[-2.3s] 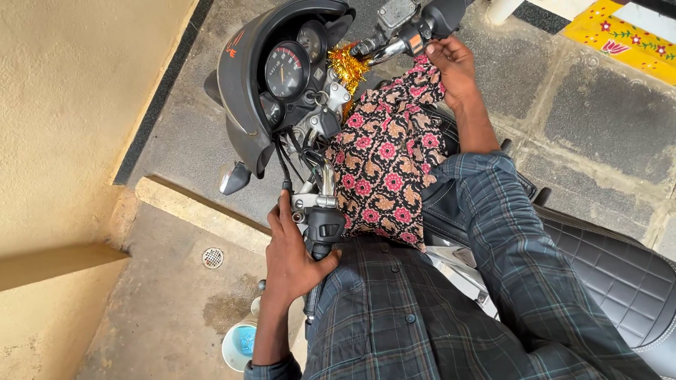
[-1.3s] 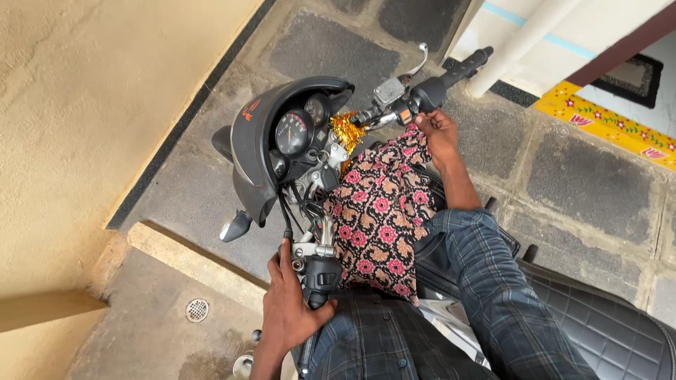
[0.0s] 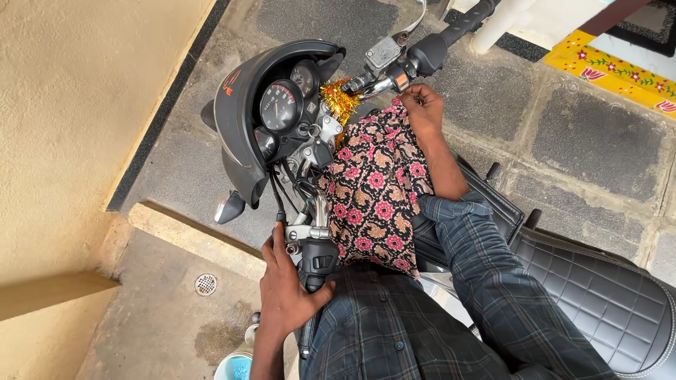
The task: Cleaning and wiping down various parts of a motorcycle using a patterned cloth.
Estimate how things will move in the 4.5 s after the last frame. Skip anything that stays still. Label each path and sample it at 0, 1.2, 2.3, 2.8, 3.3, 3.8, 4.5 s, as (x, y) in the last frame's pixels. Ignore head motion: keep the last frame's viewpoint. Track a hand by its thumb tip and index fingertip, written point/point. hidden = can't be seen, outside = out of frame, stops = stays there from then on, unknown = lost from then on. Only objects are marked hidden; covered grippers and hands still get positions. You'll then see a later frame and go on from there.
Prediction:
pink and black floral cloth: (374, 188) (372, 192) (355, 187) stops
right hand: (401, 94)/(401, 92) (397, 96)/(407, 93) (376, 88)/(374, 83) (378, 88)/(374, 92) (377, 87)/(372, 99) (373, 94)/(363, 97) (374, 87)/(371, 88)

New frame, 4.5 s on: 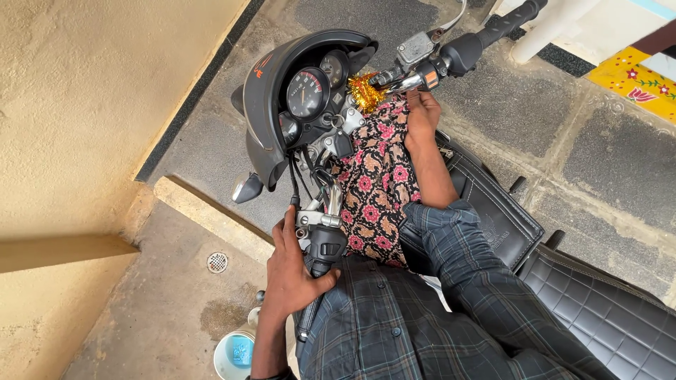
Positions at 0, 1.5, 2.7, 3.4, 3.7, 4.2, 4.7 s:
pink and black floral cloth: (376, 182) (373, 181) (375, 178) (424, 189) (400, 192) (389, 183) (354, 183)
motorcycle handlebar with gauges: (343, 138) (342, 138) (341, 139) (332, 139) (314, 134) (312, 141) (307, 141)
left hand: (335, 273)/(286, 205) (336, 276)/(286, 207) (333, 273)/(287, 207) (317, 263)/(277, 202) (301, 257)/(254, 225) (296, 252)/(258, 227) (295, 257)/(254, 233)
right hand: (409, 86)/(405, 86) (415, 90)/(423, 91) (424, 84)/(419, 77) (580, 128)/(563, 131) (445, 156)/(464, 138) (390, 173)/(426, 135) (361, 147)/(372, 113)

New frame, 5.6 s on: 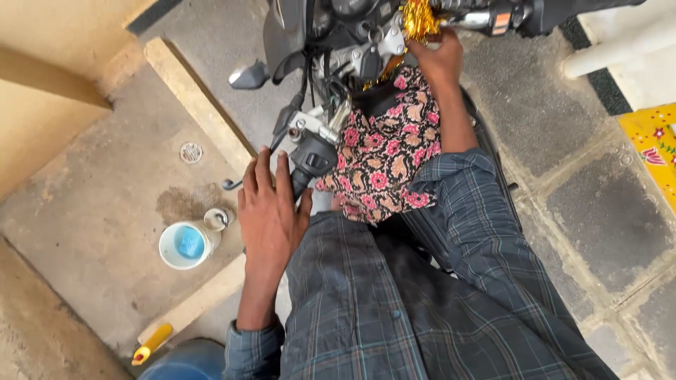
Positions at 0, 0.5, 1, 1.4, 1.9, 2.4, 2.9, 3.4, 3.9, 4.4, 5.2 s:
motorcycle handlebar with gauges: (375, 58) (370, 59) (364, 57) (361, 54) (358, 59) (360, 60) (359, 58) (355, 57) (354, 62) (347, 60) (347, 56)
gold tinsel garland: (419, 21) (421, 21) (421, 14) (415, 11) (412, 12) (412, 12) (413, 9) (412, 7) (413, 10) (406, 9) (413, 7)
right hand: (410, 41)/(432, 25) (427, 39)/(435, 25) (448, 33)/(453, 17) (455, 40)/(458, 24) (458, 53)/(468, 41) (429, 43)/(436, 19) (406, 34)/(417, 6) (424, 24)/(426, 10) (436, 20)/(439, 7) (409, 37)/(418, 14) outside

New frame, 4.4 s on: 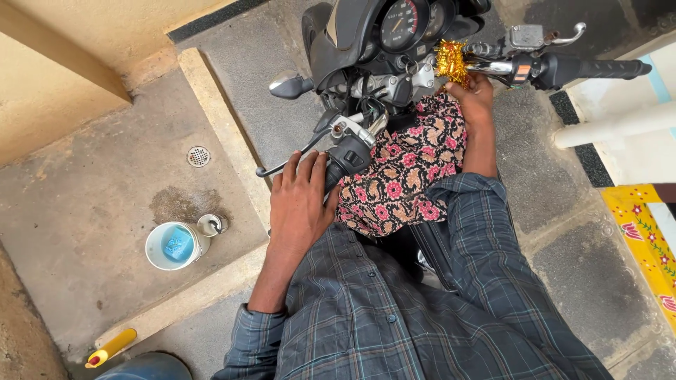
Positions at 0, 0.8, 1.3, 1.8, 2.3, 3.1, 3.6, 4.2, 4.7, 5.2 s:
pink and black floral cloth: (406, 167) (406, 167) (406, 167) (407, 167) (468, 211) outside outside outside (368, 306) (374, 298)
motorcycle handlebar with gauges: (407, 84) (407, 81) (408, 81) (419, 79) (434, 79) hidden hidden hidden (396, 180) (396, 180)
left hand: (338, 189)/(321, 153) (336, 186)/(319, 153) (333, 185)/(316, 150) (340, 186)/(325, 147) (336, 156)/(312, 118) outside/(492, 379) outside (402, 367)/(402, 362) (358, 350)/(376, 340) (357, 318)/(364, 312)
right hand: (450, 83)/(462, 67) (496, 60)/(491, 52) (486, 72)/(478, 63) (411, 139)/(436, 115) (464, 247)/(470, 225) outside outside outside (357, 345)/(366, 343) (369, 324)/(376, 302)

